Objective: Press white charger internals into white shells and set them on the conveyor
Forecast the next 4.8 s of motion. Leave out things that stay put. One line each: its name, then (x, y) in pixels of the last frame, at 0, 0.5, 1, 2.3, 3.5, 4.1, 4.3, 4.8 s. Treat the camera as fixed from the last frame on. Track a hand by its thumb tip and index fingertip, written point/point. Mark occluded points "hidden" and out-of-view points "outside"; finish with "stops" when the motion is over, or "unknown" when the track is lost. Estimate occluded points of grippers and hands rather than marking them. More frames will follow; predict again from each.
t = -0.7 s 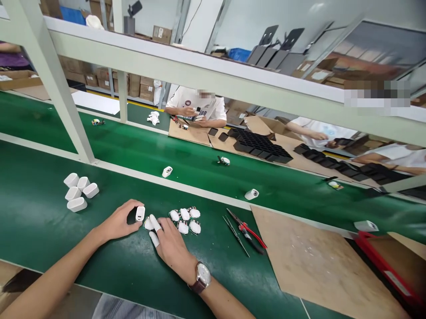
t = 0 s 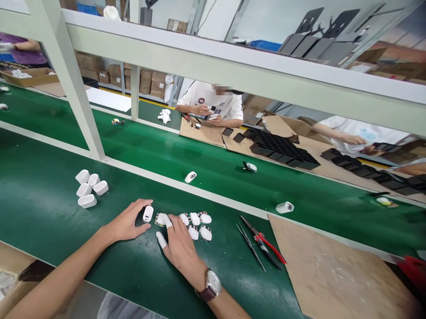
white charger shell: (148, 214) (142, 214) (145, 224) (149, 222) (153, 221) (160, 221) (165, 219) (157, 163)
left hand: (147, 223)/(152, 202) (145, 220)/(151, 202) (143, 228)/(154, 201) (149, 230)/(157, 204) (149, 230)/(157, 205) (154, 226)/(154, 230) (155, 213)/(151, 217) (153, 162)/(152, 161)
right hand: (163, 232)/(162, 216) (169, 228)/(167, 215) (165, 232)/(158, 220) (168, 233)/(163, 237) (154, 229)/(151, 221) (174, 241)/(169, 234) (178, 248)/(173, 242) (214, 230)/(196, 217)

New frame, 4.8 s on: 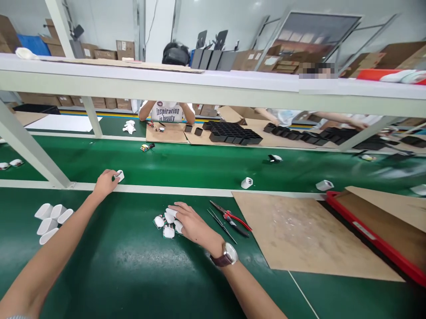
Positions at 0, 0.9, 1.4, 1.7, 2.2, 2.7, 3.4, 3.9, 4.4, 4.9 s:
white charger shell: (119, 176) (218, 180) stops
white charger shell: (49, 237) (79, 238) (111, 233) (113, 233) (115, 237) (112, 238) (113, 239) (112, 235) (129, 214) (144, 175)
white charger internals: (169, 217) (133, 238) (132, 243) (134, 242) (132, 236) (130, 237) (132, 237) hidden hidden hidden
left hand: (120, 177)/(120, 176) (91, 234)/(87, 240) (120, 244)/(122, 229) (120, 245)/(123, 221) (127, 244)/(128, 221) (127, 246)/(129, 222) (128, 249)/(130, 223) (125, 241)/(129, 240) (127, 210)/(124, 216) (126, 172)/(126, 170)
right hand: (186, 223)/(169, 216) (135, 245)/(126, 236) (149, 244)/(125, 239) (139, 250)/(131, 240) (138, 242)/(129, 226) (139, 242)/(125, 230) (127, 250)/(123, 238) (146, 236)/(141, 223) (180, 235)/(173, 225) (184, 214)/(181, 210)

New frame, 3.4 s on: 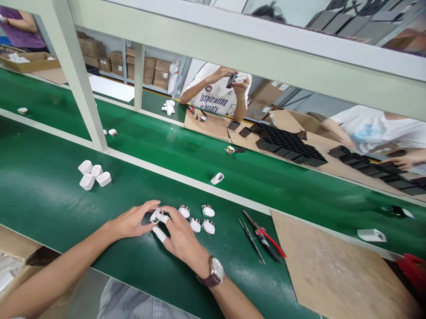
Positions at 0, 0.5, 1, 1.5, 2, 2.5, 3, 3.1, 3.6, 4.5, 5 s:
white charger shell: (157, 216) (164, 214) (188, 201) (216, 163) stops
white charger shell: (104, 179) (104, 179) (104, 179) (104, 179) (104, 179) (104, 179) (104, 179) (104, 179) (158, 214) (159, 218) (162, 221)
white charger internals: (208, 211) (208, 211) (208, 211) (210, 209) (220, 207) (173, 233) (169, 232) (172, 234) (170, 235) (166, 221) (164, 222)
white charger internals: (113, 132) (113, 132) (113, 132) (113, 132) (155, 144) (174, 195) stops
left hand: (154, 225)/(160, 203) (155, 219)/(159, 219) (162, 191)/(156, 194) (162, 152)/(161, 150) (158, 148)/(157, 144) (152, 183)/(152, 165) (98, 192)/(98, 181) (102, 188)/(102, 180) (162, 227)/(160, 219) (159, 225)/(164, 208) (157, 227)/(165, 210)
right hand: (156, 227)/(154, 214) (177, 222)/(176, 208) (212, 233)/(208, 221) (213, 212)/(210, 207) (222, 214)/(217, 207) (176, 238)/(169, 226) (170, 245)/(170, 225) (173, 246)/(177, 222) (172, 243)/(170, 229) (172, 228)/(167, 218) (166, 231)/(164, 221)

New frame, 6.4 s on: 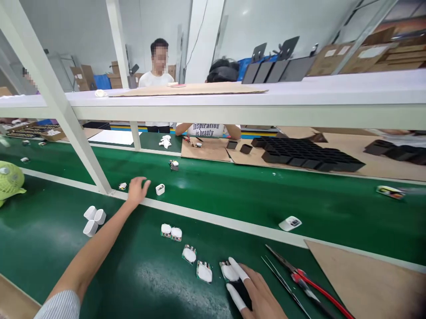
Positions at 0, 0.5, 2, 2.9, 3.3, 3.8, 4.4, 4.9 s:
white charger shell: (91, 228) (91, 228) (151, 273) (152, 277) (151, 282) (155, 258) (153, 201) (153, 201)
white charger internals: (230, 271) (216, 279) (163, 275) (164, 274) hidden hidden hidden hidden
white charger internals: (204, 272) (204, 272) (204, 272) (204, 272) (204, 272) (202, 271) (204, 272) (177, 243)
white charger internals: (122, 186) (149, 230) (152, 237) stops
left hand: (148, 183)/(147, 181) (152, 228)/(155, 217) (158, 280)/(163, 253) (159, 281)/(164, 265) (158, 281)/(166, 282) (155, 242)/(154, 245) (145, 200)/(143, 190) (108, 219)/(105, 222)
right hand: (243, 291)/(229, 269) (218, 288)/(214, 262) (172, 286)/(161, 269) (167, 288)/(156, 267) (173, 282)/(170, 260) (215, 285)/(208, 269) (203, 261)/(195, 247) (180, 252)/(181, 251)

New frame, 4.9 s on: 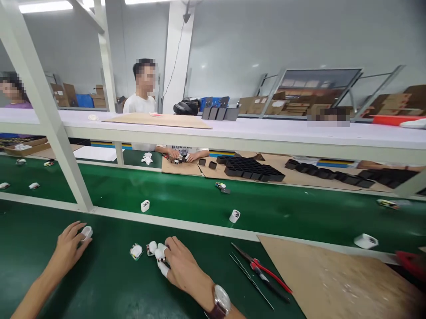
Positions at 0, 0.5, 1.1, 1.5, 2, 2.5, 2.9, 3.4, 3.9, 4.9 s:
white charger shell: (87, 233) (135, 279) (135, 278) (132, 273) (131, 274) (129, 274) (129, 280) (128, 281) (131, 279) (133, 251)
white charger internals: (160, 253) (157, 283) (157, 286) (160, 304) (159, 309) (162, 298) (146, 285) (144, 286) (143, 284) hidden
left hand: (90, 237)/(86, 241) (143, 294)/(143, 270) (142, 290)/(145, 269) (138, 290)/(142, 265) (138, 291)/(144, 267) (136, 293)/(142, 260) (140, 295)/(143, 257) (138, 296)/(144, 260) (139, 299)/(143, 257) (134, 251)/(134, 257)
right hand: (164, 260)/(164, 260) (160, 294)/(158, 276) (159, 303)/(158, 291) (154, 316)/(154, 282) outside/(156, 289) (167, 305)/(158, 281) (150, 293)/(143, 268) (151, 295)/(140, 278) (140, 303)/(137, 288) (163, 309)/(156, 297)

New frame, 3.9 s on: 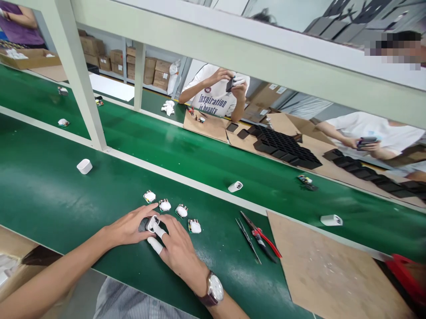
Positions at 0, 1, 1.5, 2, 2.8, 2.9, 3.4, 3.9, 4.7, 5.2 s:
white charger shell: (152, 223) (172, 209) (165, 144) (193, 160) stops
white charger shell: (85, 167) (85, 167) (85, 167) (85, 171) (169, 226) (167, 226) (168, 224) (169, 227) (170, 229) (173, 226)
white charger internals: (194, 226) (194, 226) (195, 225) (193, 220) (182, 233) (180, 232) (180, 234) (176, 231) (172, 229) hidden
left hand: (151, 231)/(159, 203) (153, 198)/(150, 202) (149, 148)/(149, 145) (95, 170)/(92, 165) (164, 234)/(177, 213) (164, 233)/(178, 213) (169, 236)/(178, 225) (168, 233)/(177, 212) (166, 237)/(173, 222) (165, 233)/(172, 233)
right hand: (153, 236)/(152, 225) (173, 244)/(169, 235) (193, 237)/(195, 223) (200, 232)/(193, 219) (190, 240)/(191, 226) (187, 241)/(186, 227) (188, 242)/(185, 228) (182, 240)/(181, 224) (173, 238)/(169, 228) (180, 237)/(179, 218)

